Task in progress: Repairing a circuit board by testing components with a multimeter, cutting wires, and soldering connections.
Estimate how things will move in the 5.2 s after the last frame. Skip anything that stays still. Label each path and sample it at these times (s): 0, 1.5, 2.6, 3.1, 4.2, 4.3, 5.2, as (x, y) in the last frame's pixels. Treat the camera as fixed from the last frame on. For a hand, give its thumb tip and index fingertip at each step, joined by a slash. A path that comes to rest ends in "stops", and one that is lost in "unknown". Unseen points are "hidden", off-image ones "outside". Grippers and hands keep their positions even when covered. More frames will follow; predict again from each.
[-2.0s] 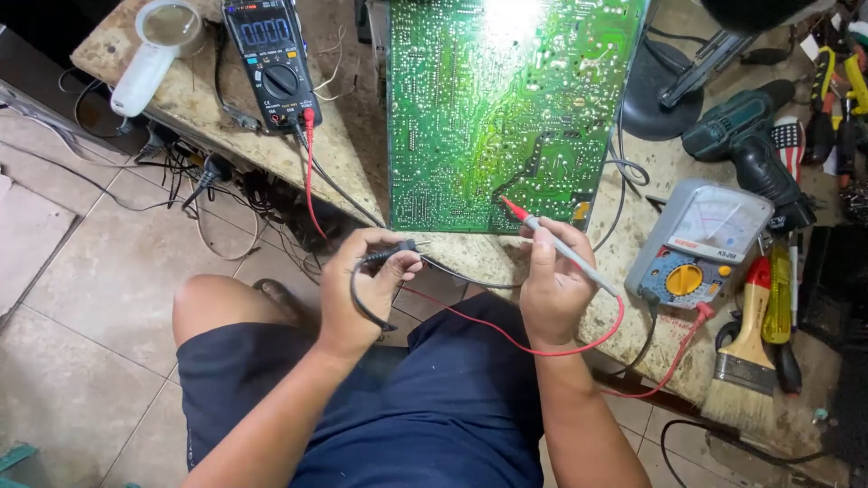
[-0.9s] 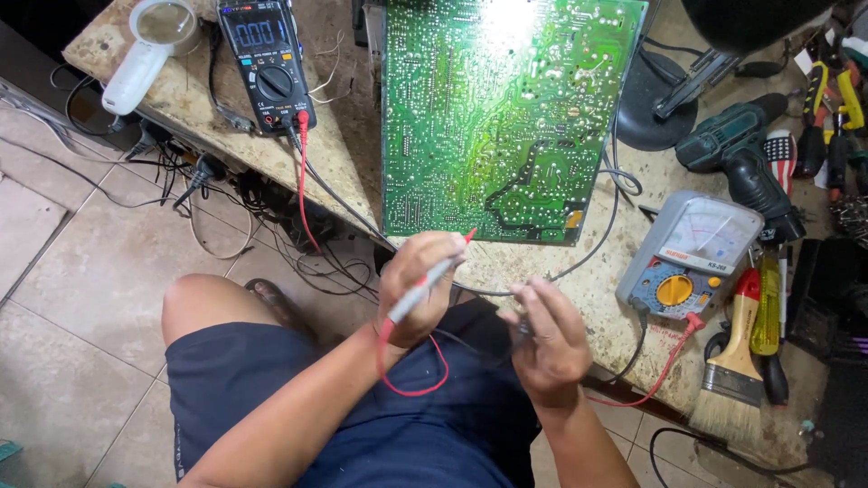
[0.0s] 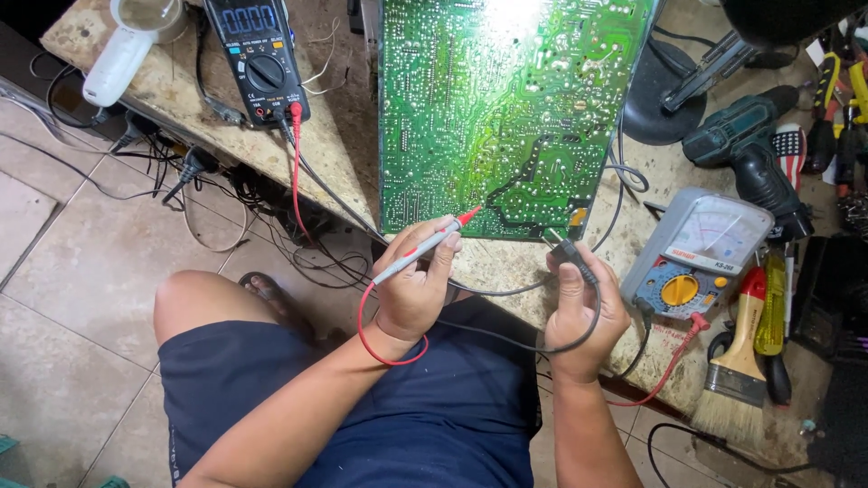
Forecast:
black two-pin plug with cord: (566, 255) (554, 254) (554, 253) (550, 248) (518, 219) (510, 213) (518, 210)
right hand: (569, 265)/(579, 248) (555, 264)/(565, 248) (557, 264)/(565, 247) (553, 263)/(568, 247) (530, 215)/(534, 208) (520, 208)/(526, 202) (526, 217)/(535, 208)

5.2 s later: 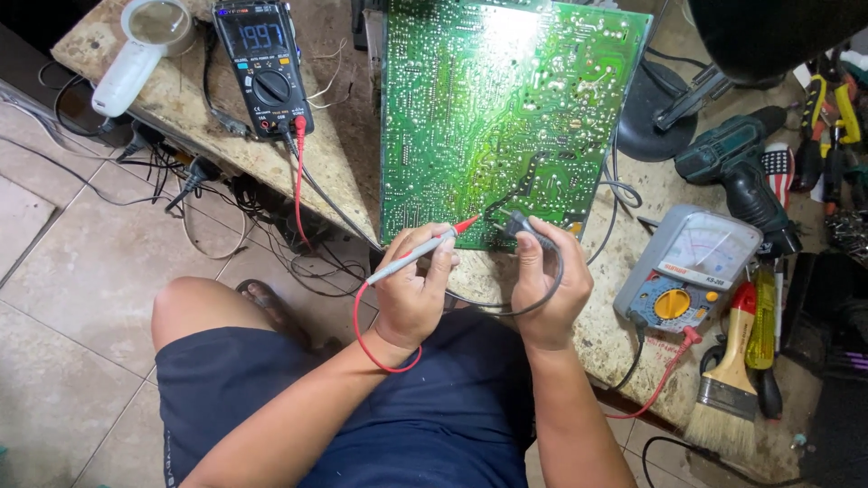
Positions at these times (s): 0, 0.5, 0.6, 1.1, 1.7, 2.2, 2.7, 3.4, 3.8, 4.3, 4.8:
grey and red multimeter probe: (420, 251) (59, 434) (52, 450) (145, 364) (373, 355) (401, 256) (427, 251) (419, 243) stops
black two-pin plug with cord: (517, 225) (628, 263) (645, 260) (619, 327) hidden hidden (604, 309) (575, 180) (531, 211) (520, 215) (518, 216)
small red probe tip cap: (473, 220) (101, 352) (93, 369) (238, 323) (468, 393) (570, 292) (545, 288) (545, 288) hidden hidden hidden
left hand: (446, 241)/(448, 229) (85, 404)/(76, 392) (73, 419)/(65, 409) (187, 351)/(200, 339) (421, 375)/(434, 374) (448, 250)/(452, 239) (459, 235)/(458, 223) stops
right hand: (525, 232)/(533, 223) (650, 273)/(642, 256) (661, 287)/(650, 278) (648, 326)/(628, 309) (461, 401)/(459, 378) (566, 305)/(568, 285) (610, 281)/(591, 249) (591, 190)/(597, 175) (545, 200)/(543, 195) (530, 204)/(529, 201) (530, 205)/(528, 201)

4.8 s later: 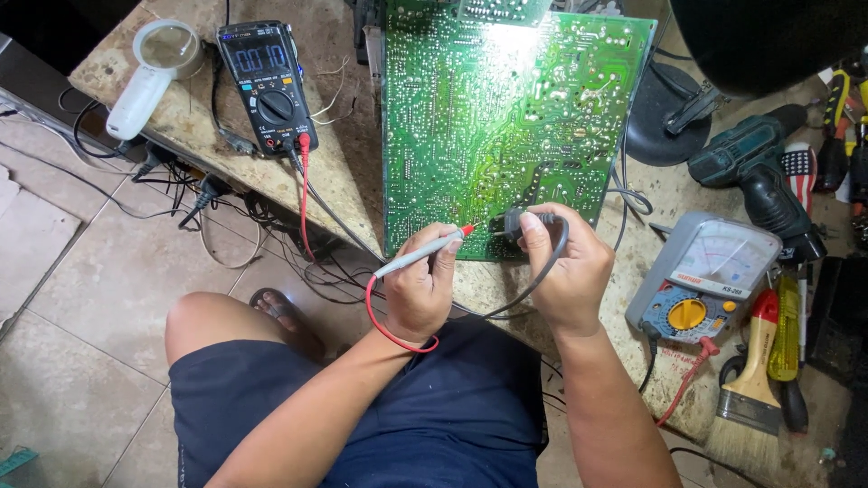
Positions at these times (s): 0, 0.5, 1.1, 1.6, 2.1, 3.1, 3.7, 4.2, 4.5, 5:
right hand: (529, 212)/(527, 208) (517, 216)/(519, 212) (519, 211)/(521, 205) (519, 212)/(523, 205) (516, 214)/(520, 208) (518, 214)/(522, 208) (518, 214)/(521, 208) (516, 234)/(519, 225) (517, 232)/(524, 223) (519, 224)/(524, 214)

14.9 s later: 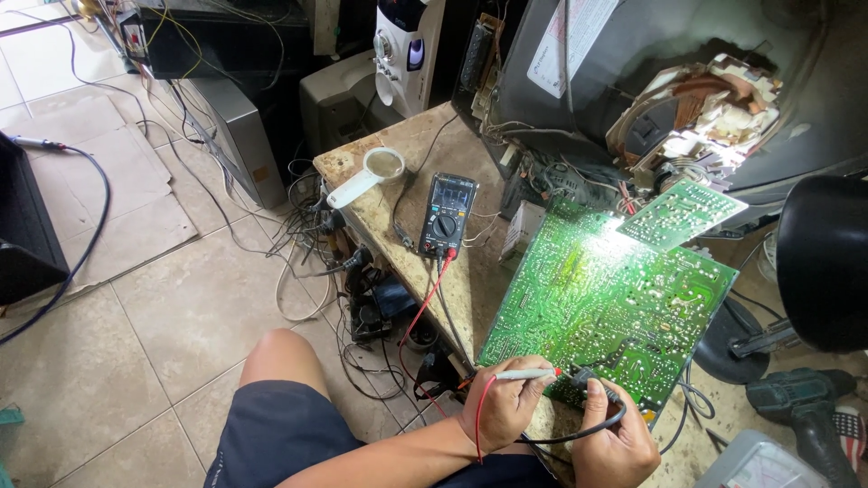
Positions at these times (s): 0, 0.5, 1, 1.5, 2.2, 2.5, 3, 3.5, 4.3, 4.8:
grey and red multimeter probe: (526, 373) (526, 373) (527, 374) (528, 373) (528, 373) (525, 374) (525, 373) (524, 372) (402, 422) outside
black two-pin plug with cord: (583, 378) (583, 378) (583, 378) (583, 378) (585, 378) (586, 378) (587, 379) (584, 377) (487, 433) (255, 482)
left hand: (551, 376)/(549, 368) (550, 376)/(550, 369) (550, 377)/(550, 368) (549, 377)/(549, 364) (551, 376)/(550, 366) (551, 377)/(550, 365) (553, 376)/(553, 365) (550, 375)/(551, 364) (429, 408)/(437, 386) outside/(192, 468)
right hand: (598, 380)/(600, 385) (598, 380)/(600, 385) (599, 381)/(600, 385) (596, 380)/(599, 383) (598, 382)/(604, 384) (597, 384)/(604, 382) (595, 385)/(605, 382) (595, 383)/(604, 382) (486, 459)/(483, 443) outside

